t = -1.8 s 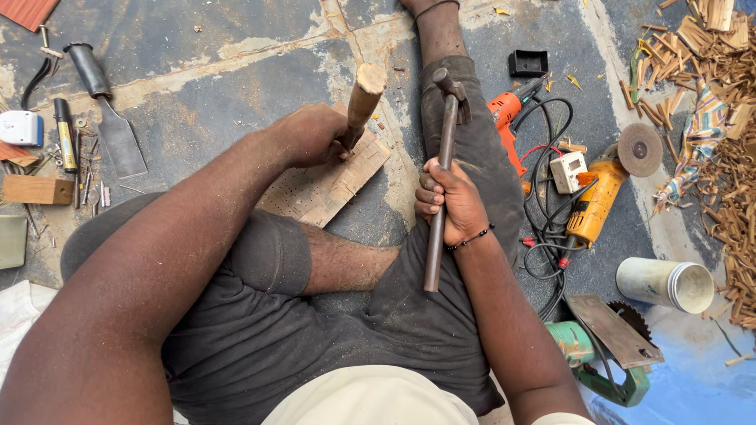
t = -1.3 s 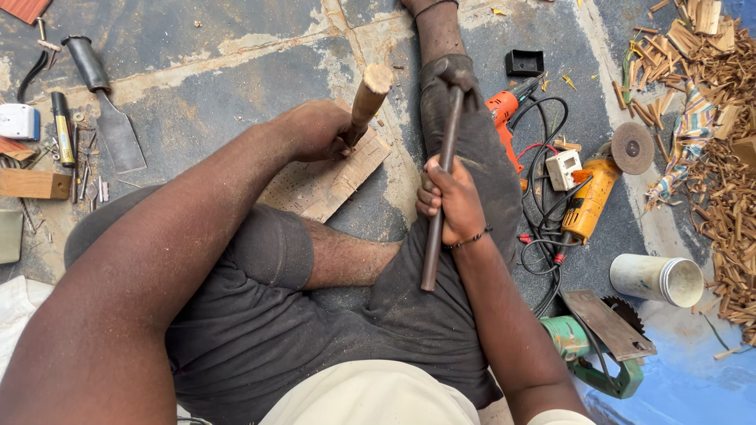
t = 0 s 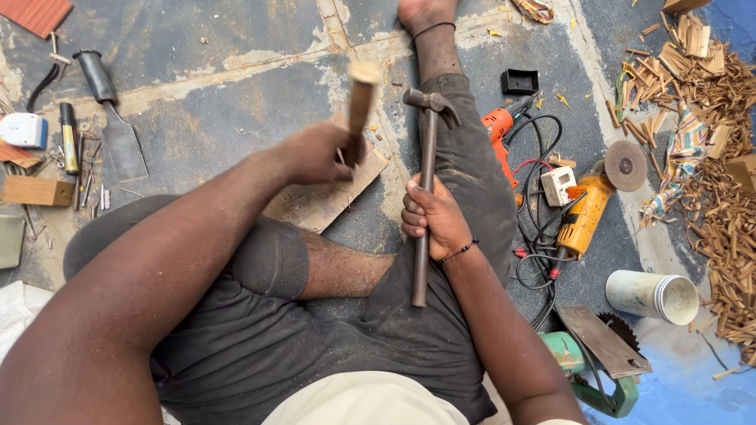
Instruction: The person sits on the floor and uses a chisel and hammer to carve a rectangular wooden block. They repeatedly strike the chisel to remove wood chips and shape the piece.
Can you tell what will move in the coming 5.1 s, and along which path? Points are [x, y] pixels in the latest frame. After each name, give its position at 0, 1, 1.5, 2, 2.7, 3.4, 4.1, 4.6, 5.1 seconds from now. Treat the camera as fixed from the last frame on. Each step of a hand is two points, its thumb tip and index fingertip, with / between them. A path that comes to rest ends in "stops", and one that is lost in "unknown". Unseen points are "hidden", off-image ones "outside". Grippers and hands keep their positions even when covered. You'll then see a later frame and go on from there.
wooden-handled chisel: [358, 116] [348, 121] [315, 92] [349, 94] [333, 100] [317, 102] [313, 102] [311, 104] [318, 107]
left hand: [351, 175]/[353, 165] [349, 150]/[348, 138] [333, 142]/[332, 134] [346, 142]/[343, 127] [335, 148]/[337, 142] stops

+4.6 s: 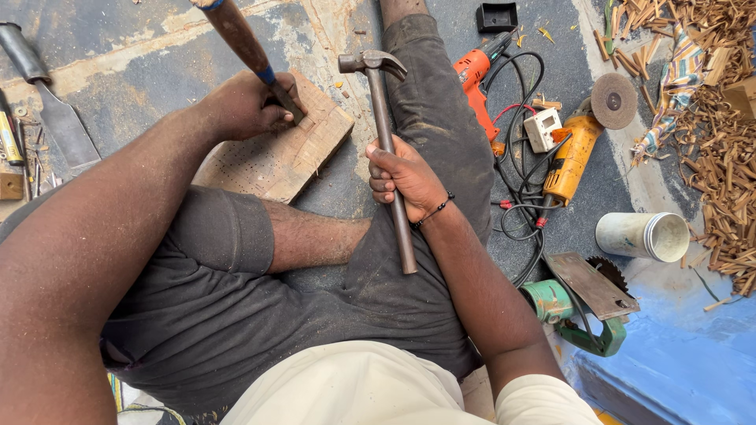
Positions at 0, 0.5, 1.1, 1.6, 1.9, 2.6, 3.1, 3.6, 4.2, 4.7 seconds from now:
wooden-handled chisel: [260, 64] [268, 67] [266, 68] [281, 76] [310, 97] [320, 89] [322, 95] [301, 69] [242, 60] [228, 57]
metal claw hammer: [389, 158] [387, 160] [387, 159] [389, 160] [499, 122] [476, 128] [452, 139] [387, 175] [372, 169] [369, 171]
left hand: [290, 117]/[292, 107] [294, 119]/[295, 109] [294, 118]/[299, 111] [291, 125]/[300, 115] [289, 123]/[293, 119] [291, 116]/[305, 109] [295, 120]/[306, 117] [288, 113]/[295, 109] [282, 113]/[281, 111] [276, 113]/[277, 108]
right hand: [369, 149]/[375, 151] [368, 151]/[374, 152] [366, 149]/[372, 152] [366, 155]/[371, 156] [444, 153]/[441, 136] [444, 158]/[457, 161] [445, 166]/[457, 156] [370, 175]/[374, 181] [353, 172]/[363, 176] [348, 173]/[361, 180]

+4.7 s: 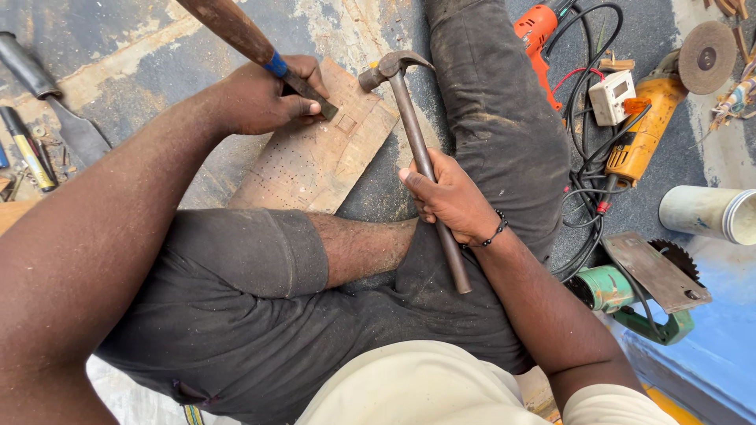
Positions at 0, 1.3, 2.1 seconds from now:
wooden-handled chisel: [262, 51] [285, 52] [320, 56]
metal claw hammer: [424, 168] [513, 181] [679, 22]
right hand: [401, 172]/[415, 177] [511, 152]/[505, 139] outside

